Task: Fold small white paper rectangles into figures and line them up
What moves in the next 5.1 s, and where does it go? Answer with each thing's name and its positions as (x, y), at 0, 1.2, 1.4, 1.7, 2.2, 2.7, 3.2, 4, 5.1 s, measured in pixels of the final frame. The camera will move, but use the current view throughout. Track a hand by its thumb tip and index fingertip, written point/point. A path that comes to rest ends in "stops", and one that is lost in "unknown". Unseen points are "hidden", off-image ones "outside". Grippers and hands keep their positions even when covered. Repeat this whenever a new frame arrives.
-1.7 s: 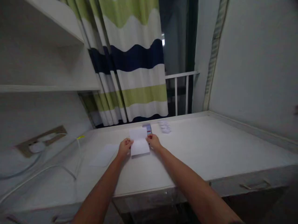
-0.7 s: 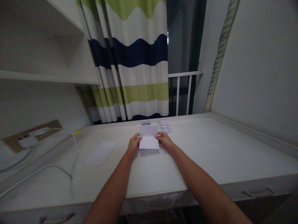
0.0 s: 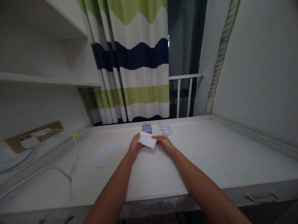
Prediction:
left hand: (141, 136)/(142, 134) (149, 141)/(149, 143) (149, 142)/(149, 143) (149, 142)/(149, 143) (149, 142)/(149, 143) (149, 142)/(149, 144) (147, 140)/(148, 141) (146, 139)/(145, 141) (144, 137)/(144, 140)
right hand: (155, 139)/(152, 138) (152, 141)/(152, 141) (152, 141)/(152, 141) (151, 142)/(152, 142) (152, 142)/(153, 143) (152, 142)/(154, 144) (152, 140)/(153, 141) stops

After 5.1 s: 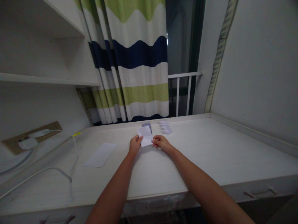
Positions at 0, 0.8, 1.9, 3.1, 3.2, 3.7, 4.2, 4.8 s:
white paper rectangle: (145, 136) (149, 139) (150, 141) (151, 142) (151, 142) (152, 143) (149, 139) (149, 139)
left hand: (144, 136)/(144, 139) (148, 139)/(148, 140) (149, 141)/(149, 142) (150, 141)/(150, 143) (150, 142)/(150, 143) (150, 142)/(150, 143) (148, 139)/(148, 140) (147, 138)/(147, 140)
right hand: (151, 142)/(153, 140) (152, 138)/(155, 140) (154, 136)/(155, 137) (156, 134)/(156, 134) (156, 134)/(156, 134) (156, 133)/(157, 135) (152, 139)/(154, 139) (152, 139)/(155, 140)

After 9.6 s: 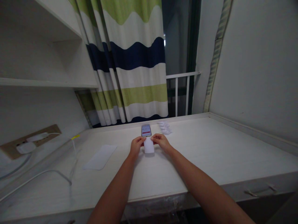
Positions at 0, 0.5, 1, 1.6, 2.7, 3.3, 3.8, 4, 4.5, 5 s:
left hand: (147, 138)/(145, 141) (148, 138)/(147, 142) (148, 140)/(148, 143) (150, 141)/(150, 142) (152, 144)/(149, 141) (151, 141)/(149, 139) (149, 141)/(148, 139) stops

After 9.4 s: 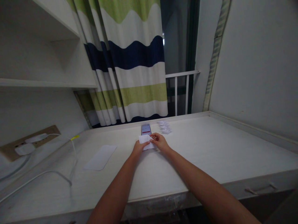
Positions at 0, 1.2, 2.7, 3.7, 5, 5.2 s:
white paper rectangle: (147, 142) (150, 145) (146, 141) (151, 145) stops

